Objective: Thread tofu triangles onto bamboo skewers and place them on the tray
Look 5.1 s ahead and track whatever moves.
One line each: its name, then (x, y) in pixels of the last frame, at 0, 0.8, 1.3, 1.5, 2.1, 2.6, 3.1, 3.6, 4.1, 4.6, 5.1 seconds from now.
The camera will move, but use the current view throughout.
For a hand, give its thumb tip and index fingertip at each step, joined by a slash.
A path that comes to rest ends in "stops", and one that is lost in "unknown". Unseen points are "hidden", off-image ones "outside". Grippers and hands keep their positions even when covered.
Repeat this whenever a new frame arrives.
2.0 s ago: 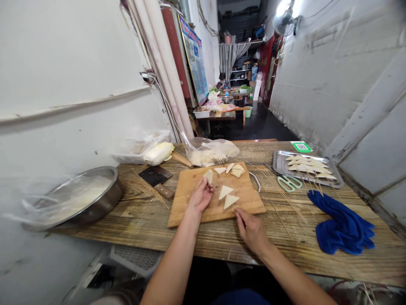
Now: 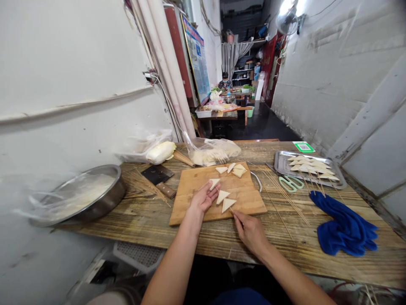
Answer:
tofu triangle: (214, 182) (216, 184) (216, 184) (217, 184) (218, 185) (218, 184) (220, 182) (221, 182) (223, 180) stops
tofu triangle: (223, 196) (222, 196) (222, 195) (222, 195) (221, 194) (221, 192) (223, 190) (227, 189) stops
tofu triangle: (228, 204) (228, 203) (227, 204) (227, 203) (227, 202) (226, 199) (228, 198) (230, 198) (233, 197) stops
left hand: (212, 182)/(212, 182) (213, 183)/(213, 182) (213, 184)/(214, 183) (213, 184)/(215, 182) (215, 185)/(216, 183) (215, 184)/(217, 182) (221, 185)/(223, 184) (226, 186)/(227, 187) (232, 192)/(233, 191) stops
right hand: (237, 218)/(230, 212) (236, 218)/(229, 212) (235, 217)/(228, 212) (235, 216)/(227, 212) (234, 215)/(228, 215) (234, 212)/(228, 211) (235, 212)/(229, 210) (236, 212)/(230, 210) (237, 210)/(231, 206) stops

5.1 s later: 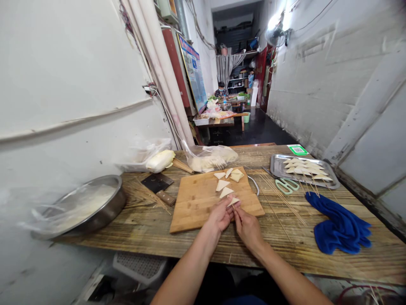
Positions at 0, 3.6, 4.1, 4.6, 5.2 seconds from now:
bamboo skewer: hidden hidden (261, 200) (238, 211) (241, 210)
tofu triangle: (229, 172) hidden (223, 175) (211, 182) (206, 189)
left hand: (232, 196)/(233, 196) (234, 174)/(236, 171) (223, 178)/(223, 176) (208, 182)/(206, 175) (200, 187)/(194, 184)
right hand: (237, 213)/(231, 210) (288, 203)/(287, 205) (265, 208)/(263, 211) (241, 216)/(236, 219) (242, 213)/(238, 218)

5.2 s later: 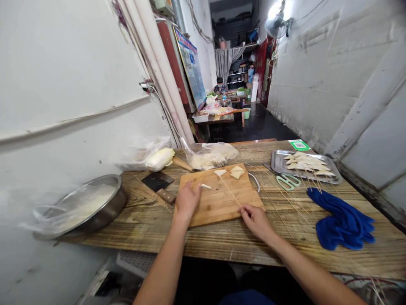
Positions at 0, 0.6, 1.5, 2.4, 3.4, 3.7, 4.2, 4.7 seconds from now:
bamboo skewer: (242, 207) (240, 208) (245, 215) (232, 216) (232, 217) (232, 217) (229, 218) (226, 219)
left hand: (200, 184)/(194, 181) (211, 184)/(207, 178) (205, 186)/(207, 182) (205, 185)/(206, 183) (206, 185)/(207, 184) stops
right hand: (243, 210)/(239, 215) (241, 211)/(237, 215) (246, 198)/(241, 197) (226, 210)/(219, 205) (226, 209)/(219, 206) (225, 209)/(219, 205) (223, 208)/(217, 207) (220, 208)/(216, 207)

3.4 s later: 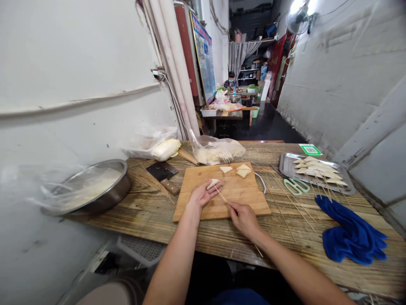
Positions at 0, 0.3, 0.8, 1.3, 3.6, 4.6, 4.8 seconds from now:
bamboo skewer: (237, 216) (236, 216) (233, 217) (229, 218) (249, 215) (242, 219) (244, 214)
tofu triangle: (213, 182) (214, 182) (215, 182) (215, 183) (233, 177) (230, 193) (234, 190)
left hand: (212, 181)/(213, 180) (212, 182)/(213, 181) (213, 182)/(214, 182) (213, 182)/(214, 182) (218, 172)/(221, 169) (225, 187)/(229, 189) (219, 178)/(214, 182)
right hand: (231, 208)/(224, 203) (230, 207)/(223, 203) (227, 206)/(221, 204) (225, 206)/(220, 204) (244, 203)/(238, 195) (237, 206)/(230, 202) (240, 203)/(233, 200)

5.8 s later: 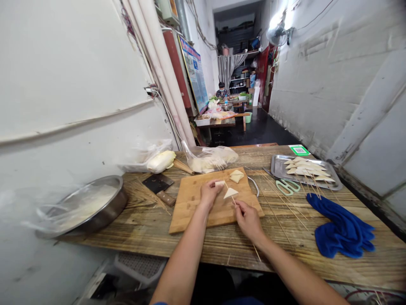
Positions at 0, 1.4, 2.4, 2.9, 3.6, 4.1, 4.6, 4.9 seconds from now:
bamboo skewer: (242, 217) (235, 226) (235, 225) (233, 226) (231, 225) stops
tofu triangle: (230, 192) (220, 203) (221, 203) (220, 203) (220, 202) stops
tofu triangle: (219, 183) (210, 189) (213, 190) (214, 191) (214, 190) (216, 191) stops
left hand: (221, 184)/(219, 178) (210, 185)/(211, 185) (213, 186)/(213, 187) (214, 188)/(214, 188) (213, 186)/(213, 187) (214, 188)/(215, 189) (216, 189)/(219, 190) (217, 189)/(220, 190)
right hand: (236, 207)/(230, 202) (228, 215)/(221, 212) (228, 215)/(221, 212) (227, 215)/(221, 214) (227, 215)/(220, 212) (227, 215)/(220, 211) stops

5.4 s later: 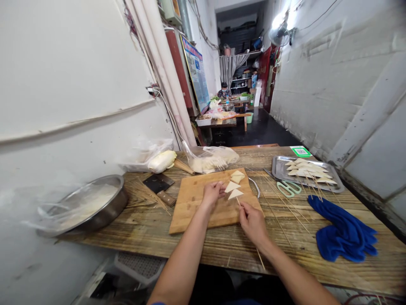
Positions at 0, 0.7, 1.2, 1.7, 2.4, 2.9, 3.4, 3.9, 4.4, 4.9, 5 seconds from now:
bamboo skewer: (246, 219) (262, 221) (258, 224) (256, 225) (262, 223) (263, 225) (250, 229) (239, 230) (237, 232) stops
tofu triangle: (235, 194) (256, 192) (252, 199) (246, 201) (254, 199) (256, 199) (238, 206) (227, 207) (225, 209) stops
tofu triangle: (232, 186) (251, 183) (245, 187) (241, 191) (250, 191) (252, 191) (233, 199) (223, 201) (220, 203) stops
tofu triangle: hidden (239, 178) (239, 178) (239, 178) (239, 178) (236, 176) (207, 187) (207, 187) (212, 190) stops
left hand: (224, 183)/(225, 185) (253, 188)/(256, 191) (252, 193)/(251, 195) (241, 184)/(241, 186) (242, 184)/(240, 180) (231, 181)/(233, 181) (206, 191)/(208, 188) (207, 188)/(207, 182) (209, 189)/(212, 189) stops
right hand: (242, 208)/(236, 203) (259, 209)/(254, 204) (254, 212)/(248, 206) (251, 215)/(245, 211) (258, 211)/(253, 208) (259, 211)/(254, 208) (243, 217)/(238, 217) (233, 216)/(228, 219) (231, 220)/(225, 218) stops

